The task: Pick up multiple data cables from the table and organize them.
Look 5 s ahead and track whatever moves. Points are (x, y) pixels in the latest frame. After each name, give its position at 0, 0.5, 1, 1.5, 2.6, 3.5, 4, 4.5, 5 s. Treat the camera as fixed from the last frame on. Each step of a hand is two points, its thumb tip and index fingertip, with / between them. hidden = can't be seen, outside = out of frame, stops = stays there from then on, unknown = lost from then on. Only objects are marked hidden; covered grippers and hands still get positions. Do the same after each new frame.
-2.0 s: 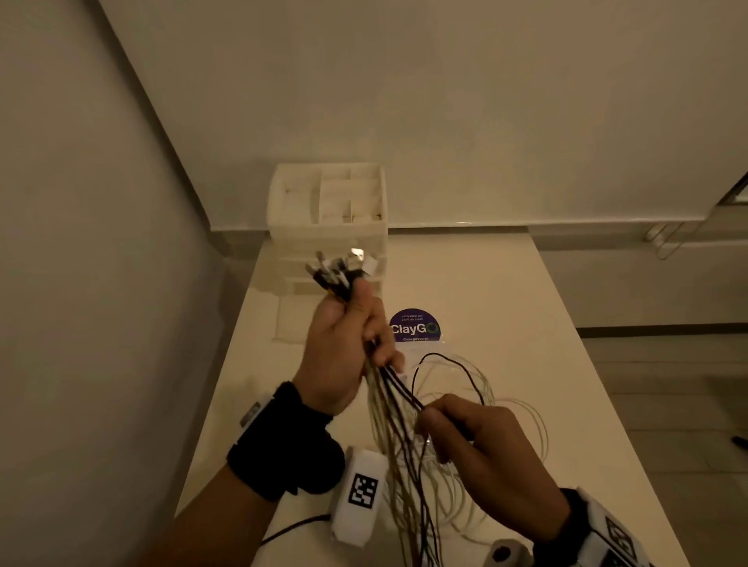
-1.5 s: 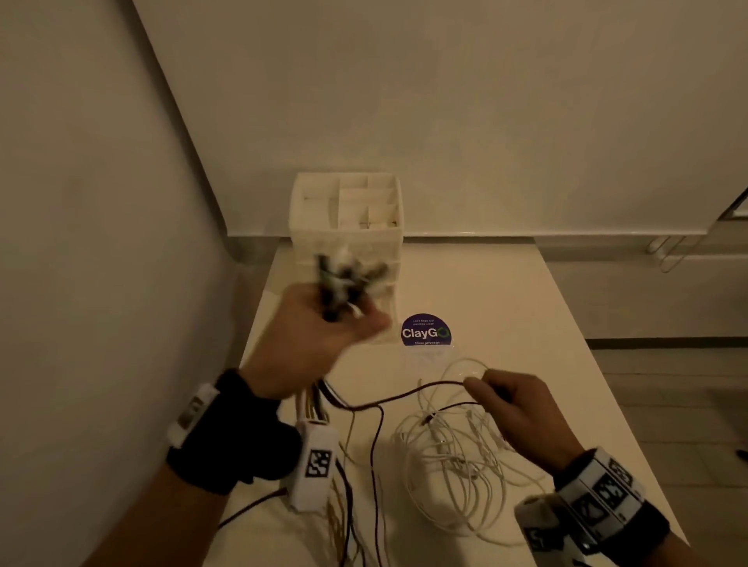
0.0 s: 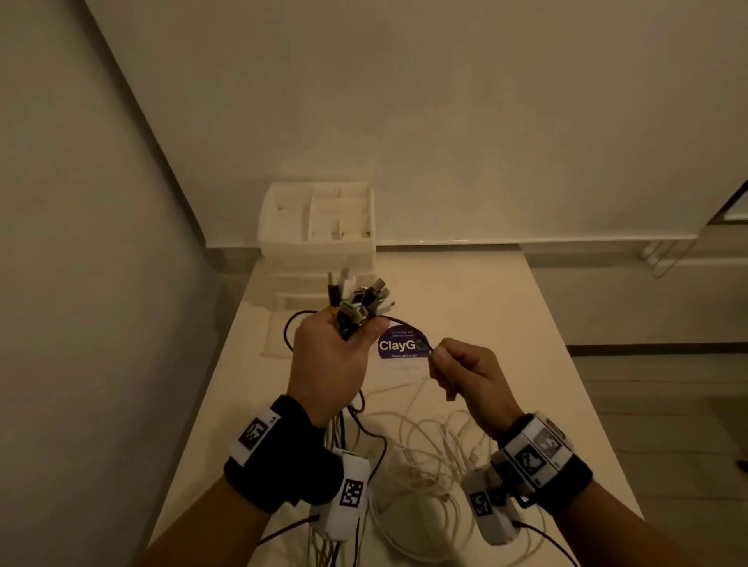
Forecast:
bundle of mixed data cables: (341, 403) (286, 412) (254, 460) (263, 499) (243, 472) (241, 460) (252, 431) (345, 410) (363, 425)
black data cable: (403, 324) (355, 393) (311, 529) hidden hidden hidden hidden hidden hidden
white data cable: (430, 474) (430, 474) (430, 474) (430, 474) (430, 474) (402, 479) (400, 468) (407, 478) (410, 498)
left hand: (383, 318)/(380, 305) (328, 325)/(325, 344) (311, 370)/(286, 384) (276, 415)/(243, 440) (190, 384)/(178, 393) (238, 355)/(230, 386) (248, 330)/(245, 364) (376, 313)/(356, 339) (382, 308)/(375, 359)
right hand: (437, 349)/(440, 381) (492, 544)/(485, 531) outside/(501, 519) (261, 551)/(274, 555) outside (385, 419)/(380, 406) (407, 413)/(411, 409) (393, 392)/(384, 377) (366, 415)/(365, 424)

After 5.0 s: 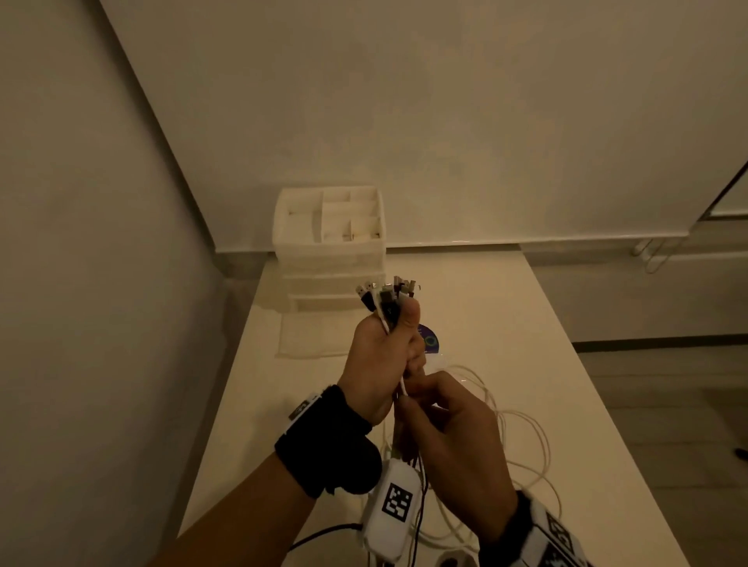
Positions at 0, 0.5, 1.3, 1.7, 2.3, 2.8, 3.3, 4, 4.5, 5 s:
bundle of mixed data cables: (401, 403) (318, 367) (399, 399) (373, 355) (405, 398) (355, 353) (398, 399) (354, 368) (309, 392) (280, 432)
white data cable: (450, 468) (437, 417) (487, 388) (452, 315) (482, 363) (442, 299) (482, 374) (426, 321) (335, 462) (297, 511)
left hand: (414, 295)/(407, 343) (340, 252)/(319, 292) (453, 331)/(455, 340) (390, 255)/(396, 286) (469, 323)/(468, 317) (370, 250)/(370, 268) (466, 333)/(462, 327) (369, 275)/(366, 303) (344, 300)/(329, 331) (302, 315)/(269, 335)
right hand: (402, 395)/(403, 403) (451, 423)/(453, 449) (470, 328)/(471, 360) (463, 355)/(460, 387) (479, 324)/(507, 348) (481, 359)/(477, 383) (479, 330)/(500, 352) (475, 403)/(471, 428) unknown

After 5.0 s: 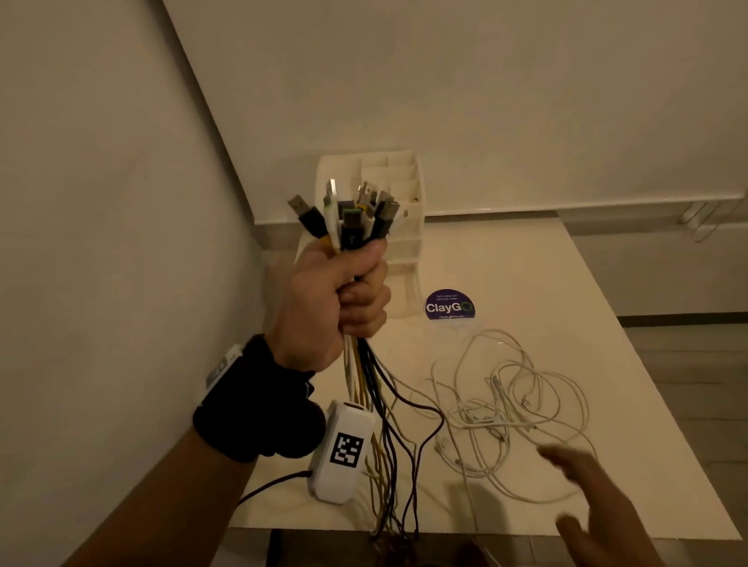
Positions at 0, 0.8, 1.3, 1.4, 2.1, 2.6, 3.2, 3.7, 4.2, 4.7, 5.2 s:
bundle of mixed data cables: (360, 353) (390, 378) (393, 378) (402, 378) (504, 360) (507, 340) (476, 310) (481, 315) (451, 298) (395, 325) (440, 334)
white data cable: (514, 409) (514, 409) (514, 409) (514, 409) (514, 409) (518, 395) (559, 323) (537, 329) (518, 361) (504, 336) (501, 322)
left hand: (379, 248)/(346, 269) (419, 270)/(385, 306) (424, 264)/(389, 300) (440, 278)/(407, 302) (500, 270)/(498, 277) (501, 264)/(489, 274) (470, 227)/(476, 242) (505, 226)/(500, 252) (428, 197)/(445, 243) (448, 239)/(439, 245) (482, 237)/(485, 257)
right hand: (571, 528)/(539, 449) (378, 460)/(403, 488) (393, 485)/(429, 518) (398, 483)/(434, 510) (586, 383)/(570, 382) (532, 392)/(524, 384) (560, 216)/(537, 217) (495, 257)/(495, 262) (487, 307)/(481, 316) (497, 303)/(508, 324) (519, 259)/(501, 288)

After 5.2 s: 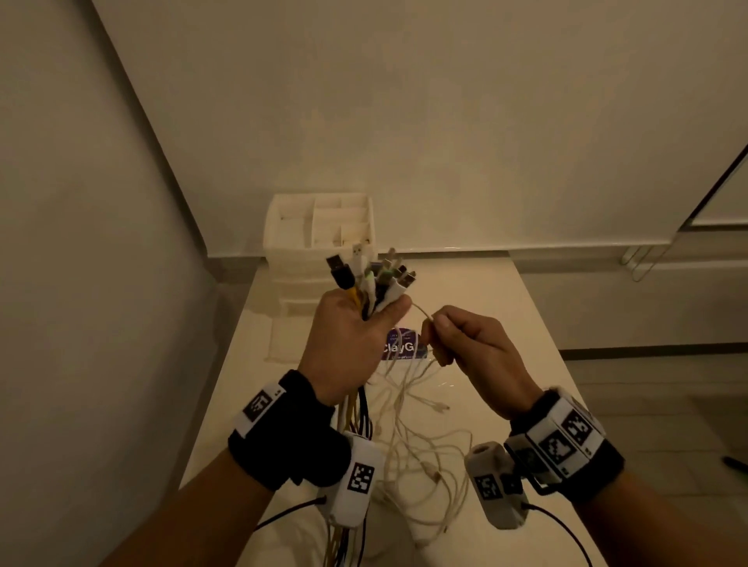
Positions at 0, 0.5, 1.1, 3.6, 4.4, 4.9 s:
bundle of mixed data cables: (355, 397) (297, 379) (381, 413) (318, 427) (327, 448) (323, 465)
white data cable: (407, 392) (389, 311) (437, 364) (379, 506) hidden hidden
left hand: (402, 294)/(401, 317) (309, 258)/(305, 272) (434, 309)/(439, 297) (331, 319)/(308, 350) (320, 327)/(306, 373) (332, 370)/(340, 370)
right hand: (440, 317)/(426, 344) (441, 355)/(453, 383) (451, 296)/(468, 330) outside/(510, 501) (297, 547)/(324, 566) outside

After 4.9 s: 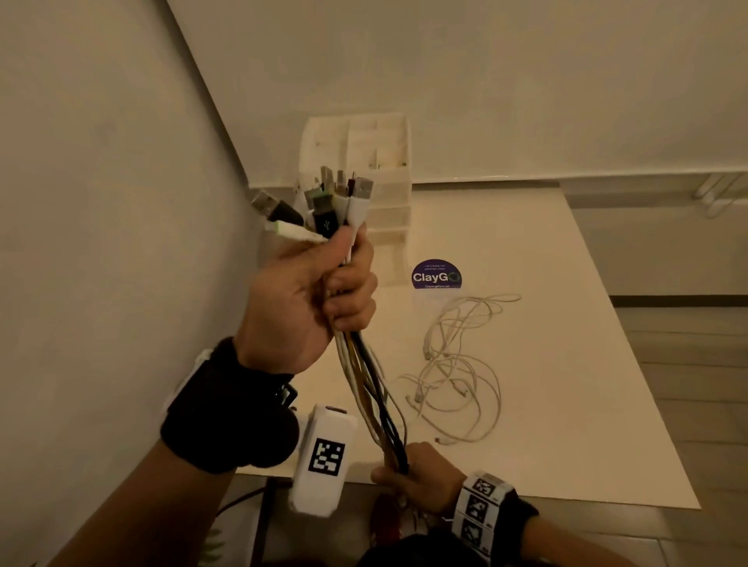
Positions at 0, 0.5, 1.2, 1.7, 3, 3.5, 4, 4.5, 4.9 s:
bundle of mixed data cables: (354, 351) (360, 356) (385, 315) (413, 307) (395, 309) (349, 271) (358, 283) (407, 293) (350, 249)
white data cable: (456, 386) (457, 381) (491, 317) (458, 331) (456, 295) (483, 271) (473, 255) (487, 263) (427, 195)
left hand: (358, 233)/(368, 245) (347, 249)/(346, 269) (383, 206)/(373, 241) (440, 194)/(442, 236) (472, 229)/(472, 223) (384, 155)/(382, 160) (416, 188)/(417, 173) (485, 209)/(491, 192) (361, 115)/(359, 155)
right hand: (363, 478)/(390, 485) (454, 437)/(437, 415) (541, 204)/(526, 194) (425, 229)/(427, 234) (468, 229)/(477, 263) (473, 252)/(466, 280) (482, 247)/(514, 269) (490, 207)/(484, 238) (473, 239)/(479, 270)

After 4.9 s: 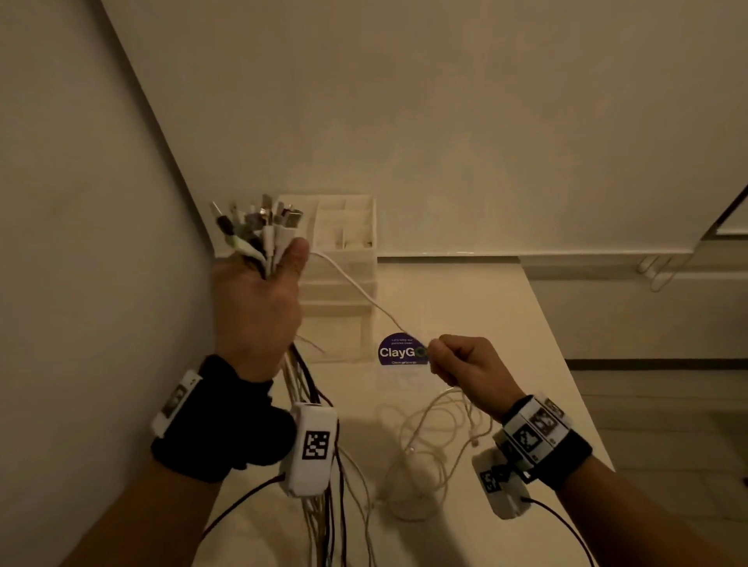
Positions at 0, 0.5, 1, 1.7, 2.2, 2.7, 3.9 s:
bundle of mixed data cables: (297, 368) (362, 422) (345, 398) (302, 398) (251, 393) (261, 434) (269, 453)
white data cable: (380, 310) (409, 390) (413, 320) (368, 303) (311, 492) (298, 526) hidden
left hand: (312, 236)/(311, 270) (432, 334)/(435, 328) (393, 295)/(398, 291) (325, 289)/(325, 303) (258, 280)/(232, 322) (277, 313)/(261, 352) (221, 336)/(228, 366)
right hand: (431, 341)/(438, 374) (432, 324)/(454, 348) (441, 338)/(447, 371) (433, 340)/(422, 347) unknown

